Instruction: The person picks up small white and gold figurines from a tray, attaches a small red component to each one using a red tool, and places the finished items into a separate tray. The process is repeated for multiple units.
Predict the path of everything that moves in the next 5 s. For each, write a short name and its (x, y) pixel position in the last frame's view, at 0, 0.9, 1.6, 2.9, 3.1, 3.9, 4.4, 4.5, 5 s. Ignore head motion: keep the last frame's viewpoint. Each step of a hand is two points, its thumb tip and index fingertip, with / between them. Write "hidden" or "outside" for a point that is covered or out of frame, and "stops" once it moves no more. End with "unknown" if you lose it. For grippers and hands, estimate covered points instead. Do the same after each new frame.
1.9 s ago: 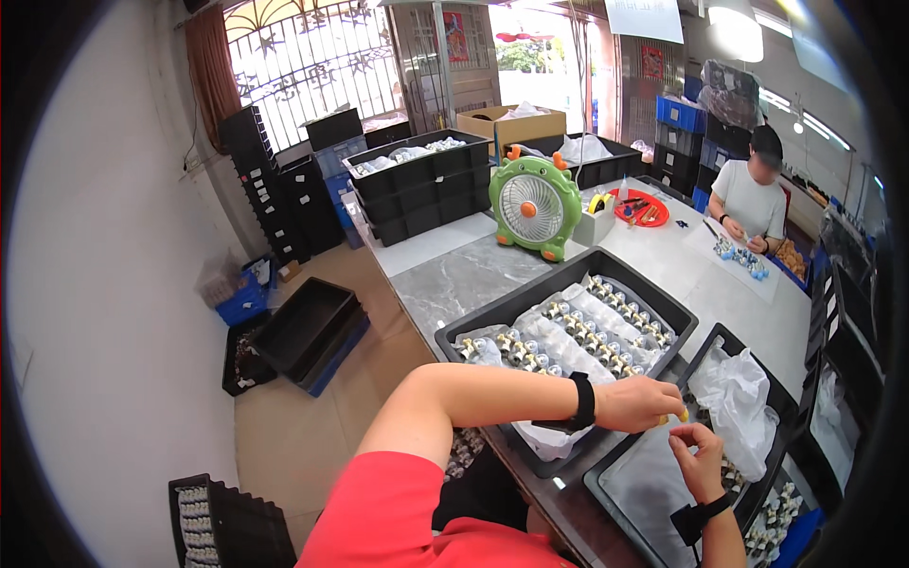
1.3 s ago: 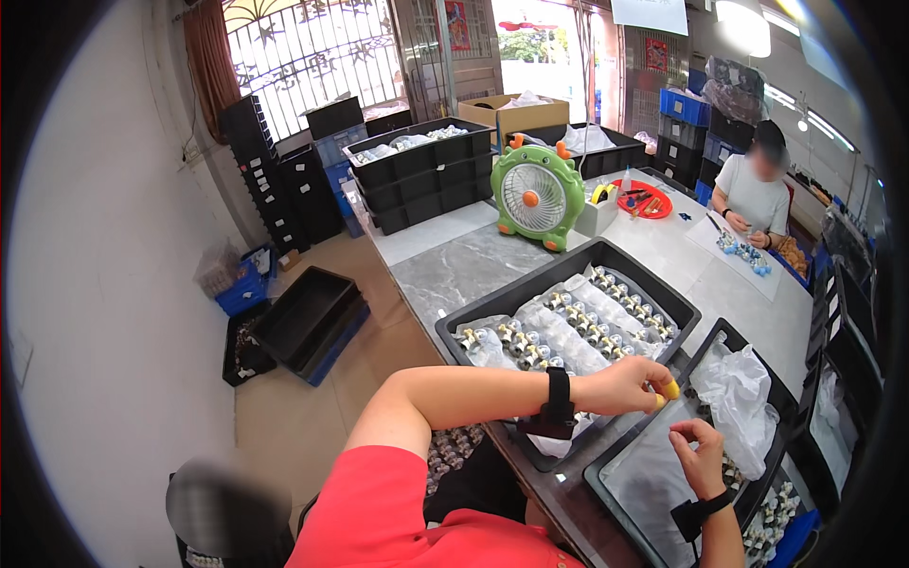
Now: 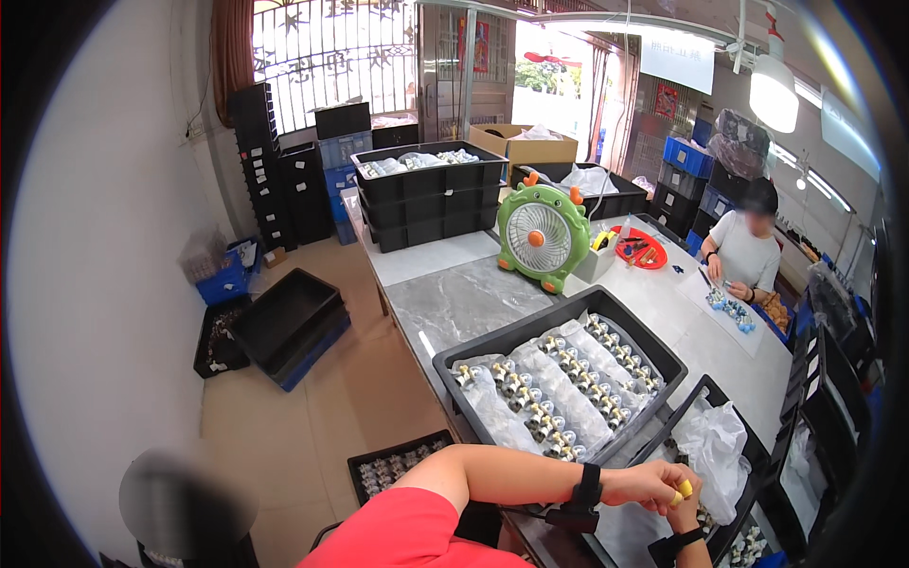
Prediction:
white and gold figurine: hidden hidden hidden (700, 490) (700, 490) (681, 488) (681, 469) stops
left hand: (678, 500)/(687, 497) outside (684, 477)/(731, 474) (655, 514)/(657, 521) (650, 527)/(651, 532) (655, 525)/(658, 525) (660, 484)/(666, 466) stops
right hand: (659, 484)/(666, 474) (659, 478)/(661, 474) (655, 483)/(658, 475) (735, 539)/(742, 530) (746, 502)/(746, 502) (668, 508)/(683, 482) (655, 495)/(677, 465) (653, 496)/(675, 465) (651, 506)/(679, 461)

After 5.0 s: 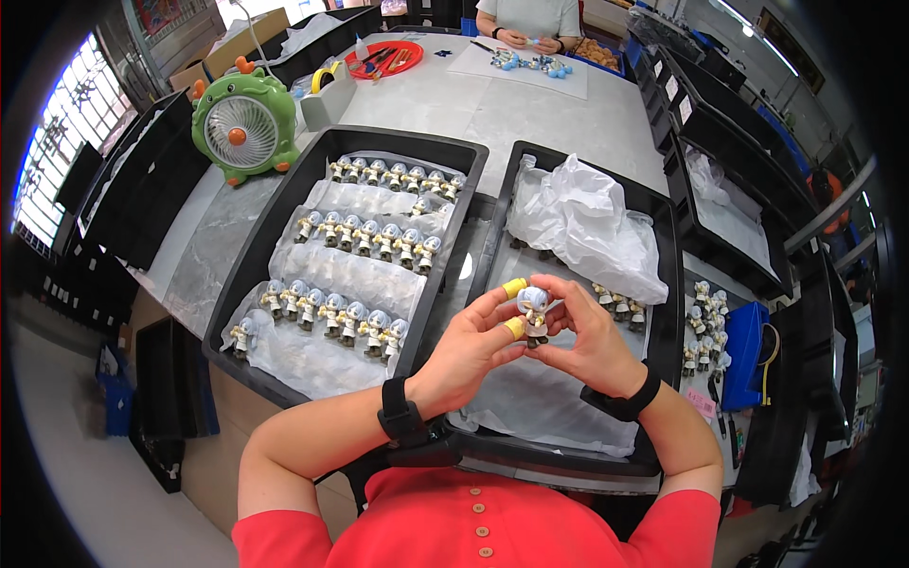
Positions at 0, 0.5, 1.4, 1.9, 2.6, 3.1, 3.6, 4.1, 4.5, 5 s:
left hand: (524, 320)/(527, 285) (523, 317)/(525, 288) (504, 303)/(520, 282) (512, 311)/(516, 294) (533, 331)/(539, 299) (505, 299)/(536, 296) (504, 297)/(535, 298) (504, 298)/(535, 297) (504, 297)/(537, 295) (502, 292)/(541, 291)
right hand: (536, 351)/(535, 280) (530, 356)/(534, 282) (527, 355)/(545, 265) (534, 345)/(553, 257) (520, 365)/(547, 266) (521, 372)/(534, 283) (521, 368)/(528, 284) (523, 371)/(528, 284) (523, 372)/(532, 282) (531, 367)/(536, 282)

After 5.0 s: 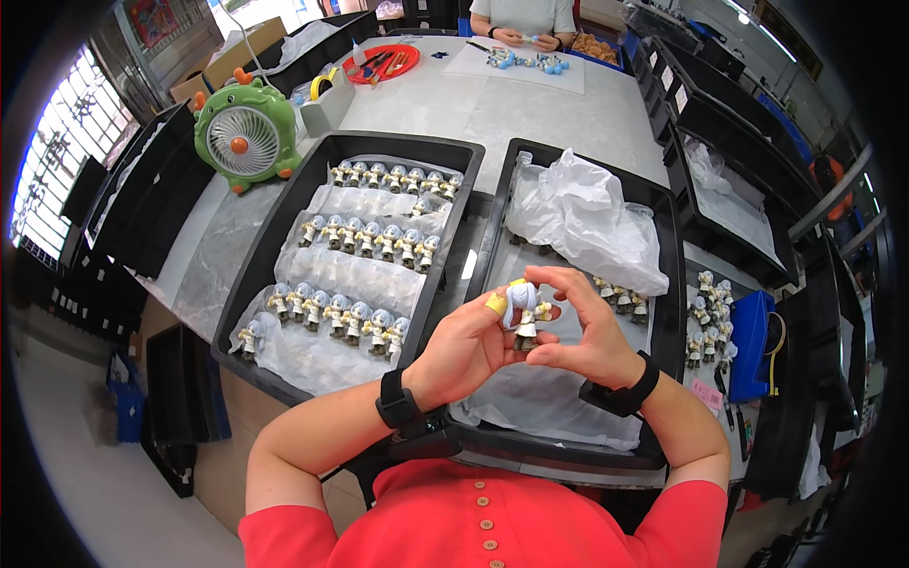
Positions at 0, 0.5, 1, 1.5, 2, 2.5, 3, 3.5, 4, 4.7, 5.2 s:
white and gold figurine: (524, 314) (530, 313) (537, 313) (322, 309) hidden hidden hidden (265, 338) stops
white and gold figurine: (606, 291) hidden hidden hidden hidden hidden hidden (604, 280) (537, 294) (527, 292) (529, 292)
left hand: (500, 287)/(540, 285) (503, 291)/(535, 273) (531, 299)/(546, 272) (333, 329)/(331, 295) (276, 348)/(279, 320) (271, 338)/(280, 317) (417, 346)/(425, 311) (552, 335)/(560, 329) (533, 320)/(527, 267) (525, 307)/(523, 257) (510, 284)/(520, 260)
right hand: (531, 360)/(533, 276) (550, 320)/(548, 284) (560, 311)/(551, 279) (569, 299)/(563, 273) (567, 291)/(562, 276) (567, 292)/(561, 286) (566, 310)/(564, 308) (608, 303)/(597, 264) (548, 333)/(544, 235) (527, 327)/(560, 231) (524, 333)/(562, 226)

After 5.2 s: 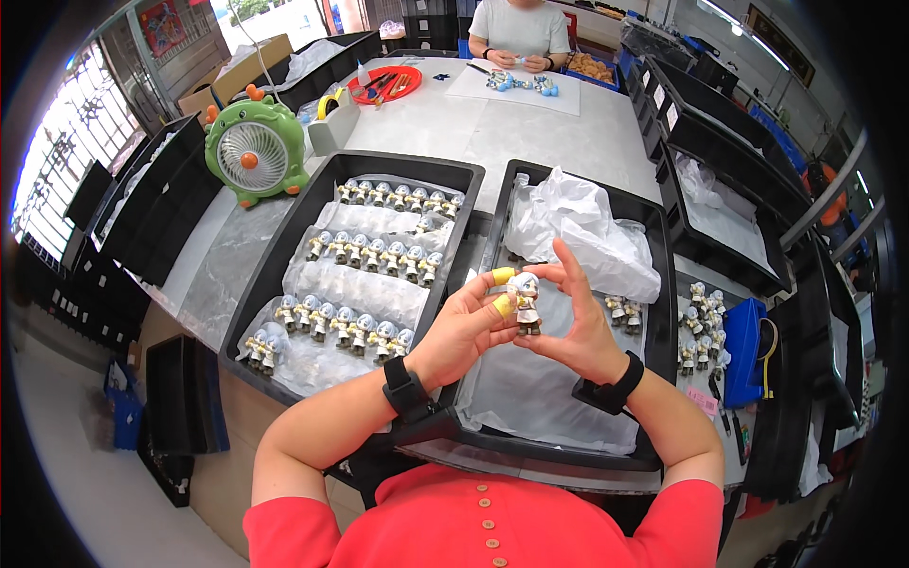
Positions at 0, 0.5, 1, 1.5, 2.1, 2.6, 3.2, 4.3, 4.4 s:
left hand: (507, 295)/(517, 274) (507, 297)/(519, 291) (515, 301)/(536, 294) (509, 293)/(532, 290) (527, 338)/(533, 294) (517, 312)/(526, 277) (504, 293)/(532, 283) (495, 281)/(519, 274) (495, 281)/(518, 273)
right hand: (521, 342)/(556, 241) (521, 343)/(552, 258) (515, 352)/(562, 246) (519, 348)/(555, 241) (532, 334)/(545, 250) (526, 341)/(538, 267) (521, 350)/(534, 275) (536, 333)/(539, 266) (536, 332)/(540, 265)

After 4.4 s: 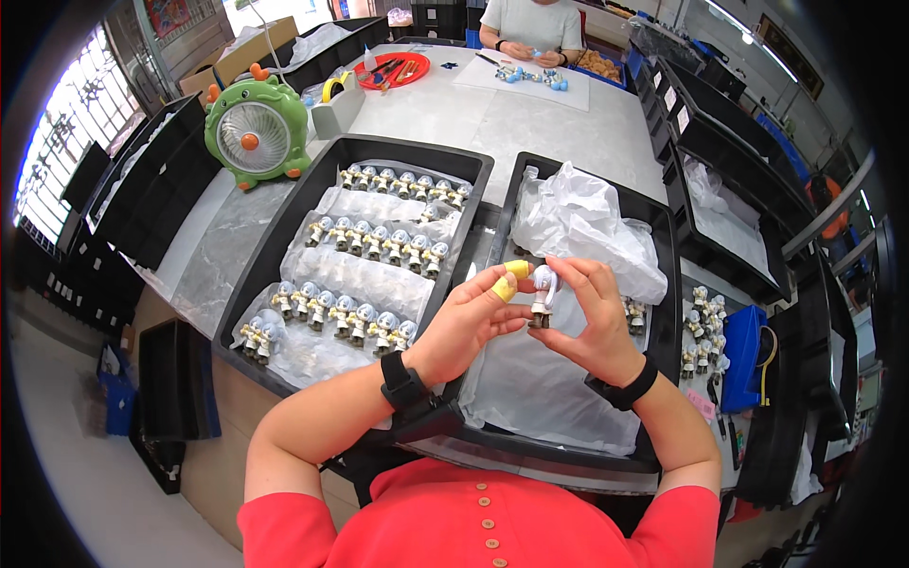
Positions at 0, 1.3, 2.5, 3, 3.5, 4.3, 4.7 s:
white and gold figurine: (541, 295) (537, 295) (531, 301) (526, 312) (525, 312) (528, 307) (542, 304)
left hand: (504, 275)/(527, 268) (509, 283)/(522, 268) (511, 283)/(534, 291) (506, 277)/(546, 303) (504, 279)/(545, 286) (506, 274)/(545, 273) (509, 281)/(537, 288)
right hand: (542, 329)/(551, 261) (531, 336)/(544, 266) (530, 341)/(550, 259) (521, 351)/(547, 260) (518, 355)/(560, 260) (525, 347)/(561, 252) (550, 317)/(553, 256)

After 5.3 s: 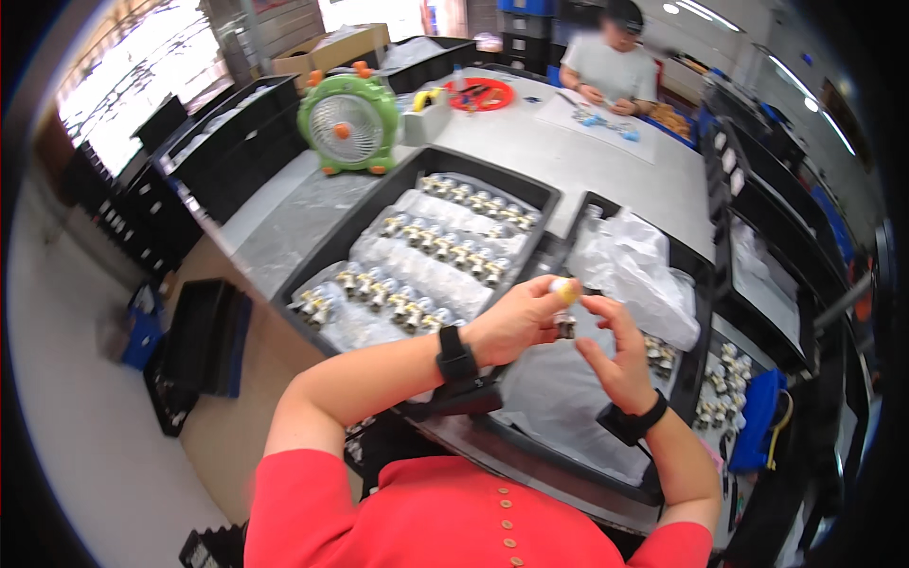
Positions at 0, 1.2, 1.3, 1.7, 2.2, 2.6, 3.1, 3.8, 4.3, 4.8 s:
white and gold figurine: (564, 308) hidden hidden hidden (345, 320) stops
white and gold figurine: (652, 351) hidden hidden hidden hidden hidden hidden (574, 321) stops
left hand: (570, 282)/(576, 293) (343, 324)/(356, 305) (343, 323)/(356, 304) (393, 311)/(405, 281) (584, 363)/(593, 362) (572, 344)/(582, 344) (575, 347)/(584, 348) (563, 323)/(574, 301) (571, 321)/(581, 296) (575, 340)/(579, 301)
right hand: (582, 342)/(587, 302) (598, 332)/(597, 310) (599, 330)/(597, 310) (648, 293)/(649, 275) (645, 370)/(645, 361) (647, 347)/(651, 339) (651, 343)/(650, 333) (570, 353)/(588, 288) stops

